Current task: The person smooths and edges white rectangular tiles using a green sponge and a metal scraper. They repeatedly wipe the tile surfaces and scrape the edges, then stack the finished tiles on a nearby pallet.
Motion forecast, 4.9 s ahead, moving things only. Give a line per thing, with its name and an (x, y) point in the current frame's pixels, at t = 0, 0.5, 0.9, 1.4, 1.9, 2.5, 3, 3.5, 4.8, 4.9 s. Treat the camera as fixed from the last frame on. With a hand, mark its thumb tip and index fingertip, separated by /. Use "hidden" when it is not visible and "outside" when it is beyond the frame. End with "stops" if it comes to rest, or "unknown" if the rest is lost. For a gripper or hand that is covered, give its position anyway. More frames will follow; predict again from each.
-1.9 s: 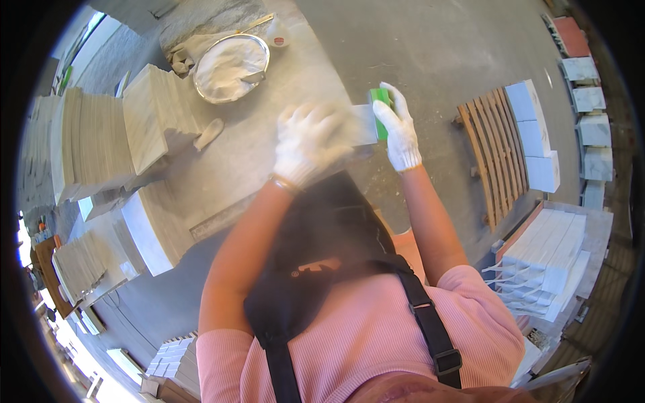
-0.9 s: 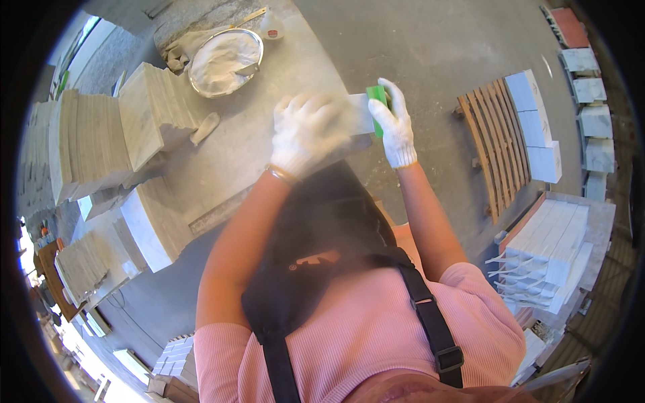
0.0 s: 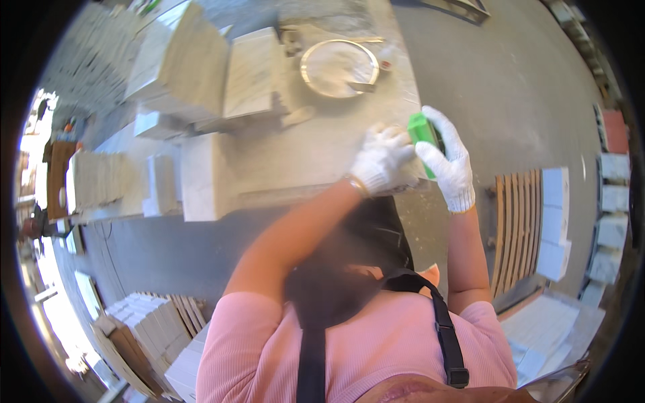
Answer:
white marble tile: (411, 167) (390, 172) (428, 153) (422, 160) (421, 161) (421, 161) (421, 161) (421, 160) (363, 173) (357, 174)
green sponge block: (422, 140) (298, 143) stops
metal scraper blade: (362, 88) (372, 82) (378, 79) (451, 120) (456, 185) (460, 120) (432, 145) (429, 167) (359, 80) (364, 78)
left hand: (411, 175)/(410, 153) (416, 175)/(418, 150) (422, 170)/(422, 147) (414, 181)/(416, 150) (410, 176)/(416, 149) (407, 175)/(413, 148) (408, 175)/(414, 145) (409, 174)/(414, 147) (355, 202)/(338, 151) (350, 204)/(333, 153)
right hand: (418, 144)/(426, 111) (335, 121)/(333, 101) (388, 83)/(388, 72) (462, 132)/(453, 131) (462, 179)/(453, 183) (468, 129)/(460, 128) (446, 150)/(440, 143) (442, 176)/(438, 168) (362, 81)/(365, 75) (375, 83)/(379, 71)

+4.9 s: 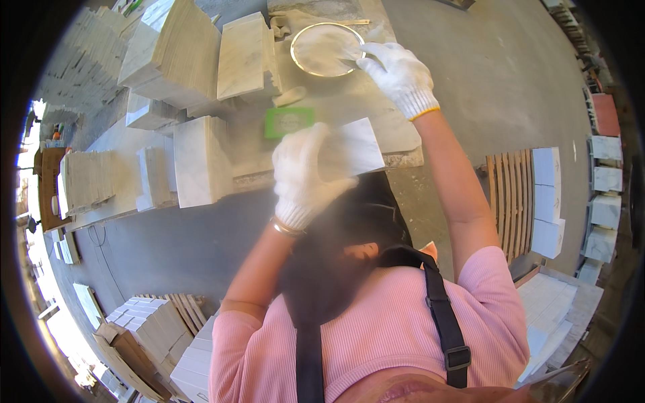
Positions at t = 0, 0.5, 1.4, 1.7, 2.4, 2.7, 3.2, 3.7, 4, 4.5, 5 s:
white marble tile: (350, 149) (351, 159) (354, 173) (357, 168) (356, 130) (365, 119) (372, 118) (371, 126) (369, 118) (370, 118) (371, 122)
metal scraper blade: (353, 56) (360, 66) (360, 66) (360, 66) (352, 59) (378, 59) (363, 81) (365, 114) (368, 80) (358, 81) (362, 98)
left hand: (345, 181)/(326, 128) (342, 189)/(328, 137) (359, 208)/(336, 139) (359, 201)/(337, 125) (361, 168)/(342, 100) (373, 147)/(356, 91) (378, 137)/(367, 95) (380, 141)/(370, 97) (378, 141)/(360, 91) (379, 132)/(366, 94) (378, 139)/(367, 95)
right hand: (363, 62)/(367, 51) (367, 155)/(360, 112) (369, 168)/(353, 138) (378, 117)/(360, 114) (353, 68)/(358, 62) (396, 65)/(396, 59) (385, 89)/(370, 78) (389, 120)/(374, 108) (392, 90)/(378, 78) (376, 84)/(360, 73) (388, 107)/(374, 92)

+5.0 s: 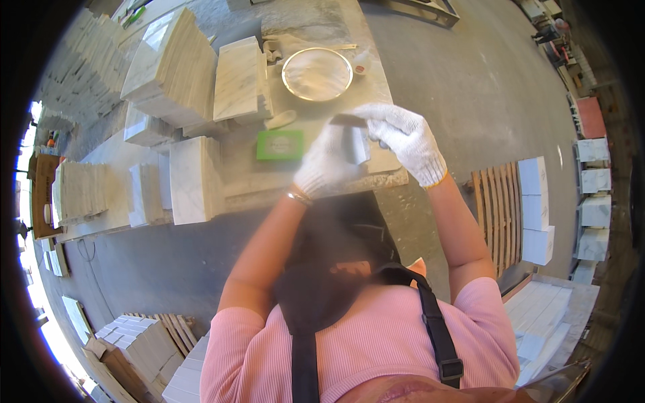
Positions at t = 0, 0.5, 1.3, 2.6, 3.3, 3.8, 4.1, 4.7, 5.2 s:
white marble tile: (358, 144) (356, 135) (358, 145) (374, 140) (379, 157) (378, 159) (378, 158) (377, 159) (374, 152)
metal scraper blade: (350, 121) (354, 143) (346, 126) (424, 141) (410, 163) (407, 163) (408, 163) (402, 160) (405, 156)
left hand: (364, 159)/(353, 118) (361, 163)/(347, 114) (362, 167)/(354, 116) (376, 164)/(370, 110) (380, 171)/(376, 133) (375, 174)/(374, 136) (374, 174)/(375, 135) (374, 175)/(374, 134) (372, 169)/(373, 124)
right hand: (374, 129)/(360, 115) (379, 146)/(365, 130) (370, 131)/(356, 118) (426, 159)/(425, 143) (406, 176)/(411, 169) (402, 178)/(403, 171) (400, 181)/(403, 172) (395, 176)/(398, 169) (398, 167)/(397, 162)

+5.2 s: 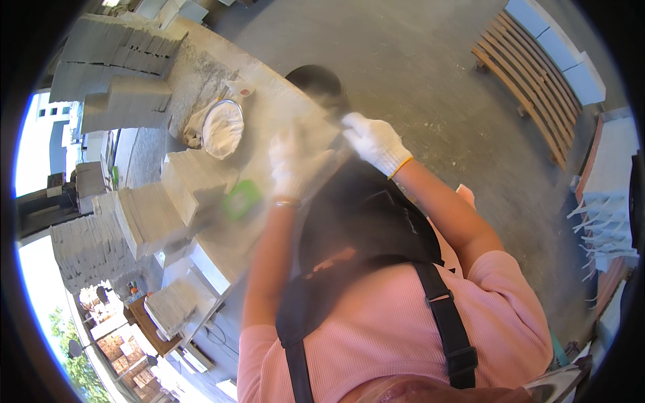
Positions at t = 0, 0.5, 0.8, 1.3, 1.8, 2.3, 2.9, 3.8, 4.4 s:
white marble tile: (317, 138) (276, 144) (265, 156) (287, 155) (291, 156) (283, 158) (286, 155) (295, 147) (289, 150)
metal scraper blade: (337, 123) (329, 122) (303, 121) (246, 155) (249, 167) (294, 155) (300, 141) (269, 168) (319, 105)
left hand: (328, 153)/(296, 118) (285, 161)/(256, 125) (272, 168)/(263, 148) (283, 165)/(280, 136) (288, 169)/(285, 146) (284, 164)/(283, 156) (284, 166)/(284, 155) (307, 161)/(291, 145) (288, 147)/(286, 128)
right hand: (347, 132)/(347, 127) (343, 123)/(340, 124) (311, 120)/(306, 117) (255, 141)/(244, 144) (257, 153)/(243, 160) (305, 138)/(285, 146) (309, 125)/(294, 127) (286, 172)/(269, 155) (332, 120)/(322, 103)

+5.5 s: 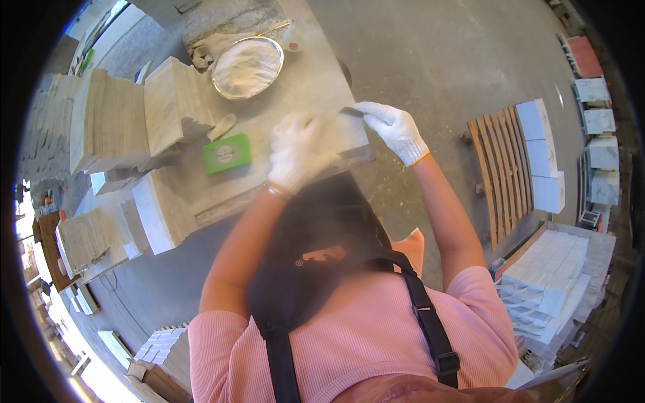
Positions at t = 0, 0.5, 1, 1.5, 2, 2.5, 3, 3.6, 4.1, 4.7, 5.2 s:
metal scraper blade: (353, 112) (347, 109) (355, 116) (356, 128) (357, 132) (377, 139) (356, 131) (361, 146) (360, 139) (351, 153) (385, 131)
left hand: (334, 158)/(322, 117) (333, 159)/(322, 117) (331, 161)/(326, 118) (331, 161)/(327, 119) (332, 161)/(326, 117) (324, 159)/(333, 119) (320, 157)/(340, 108) (319, 154)/(340, 107) (321, 154)/(341, 107) (330, 152)/(338, 102) (346, 159)/(347, 112)
right hand: (366, 120)/(359, 107) (363, 112)/(352, 103) (368, 124)/(359, 112) (371, 134)/(361, 122) (372, 139)/(361, 125) (391, 148)/(382, 135) (369, 135)/(356, 126) (376, 150)/(366, 139) (377, 146)/(368, 134) (367, 161)/(358, 149) (390, 153)/(388, 132)

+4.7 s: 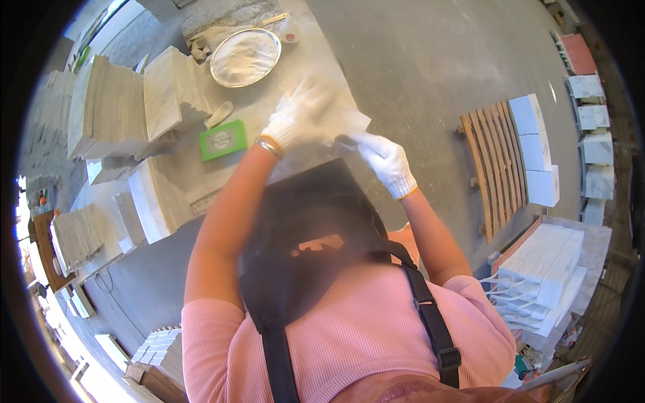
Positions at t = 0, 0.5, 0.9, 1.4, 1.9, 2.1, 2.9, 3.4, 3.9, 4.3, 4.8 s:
white marble tile: (341, 121) (344, 121) (346, 120) (351, 118) (352, 134) (348, 138) (339, 125) (343, 122) (348, 156) (352, 174) (330, 168)
metal scraper blade: (347, 141) (380, 119) (354, 128) (411, 114) (391, 97) (347, 122) (364, 147) (344, 140) (424, 86) (344, 173) (357, 66)
left hand: (325, 140)/(333, 91) (342, 147)/(342, 100) (357, 144)/(343, 101) (363, 146)/(346, 101) (355, 174)/(357, 121) (351, 176)/(354, 122) (343, 148)/(333, 97) (354, 159)/(339, 101) (310, 115)/(367, 124) (327, 115)/(366, 134) (290, 120)/(355, 132)
right hand: (363, 148)/(354, 137) (385, 140)/(383, 120) (376, 133)/(372, 124) (423, 136)/(420, 125) (408, 125)/(408, 100) (374, 140)/(370, 118) (392, 150)/(384, 137) (371, 154)/(363, 136) (425, 116)/(422, 94) (371, 158)/(361, 154) (381, 74)/(374, 66)

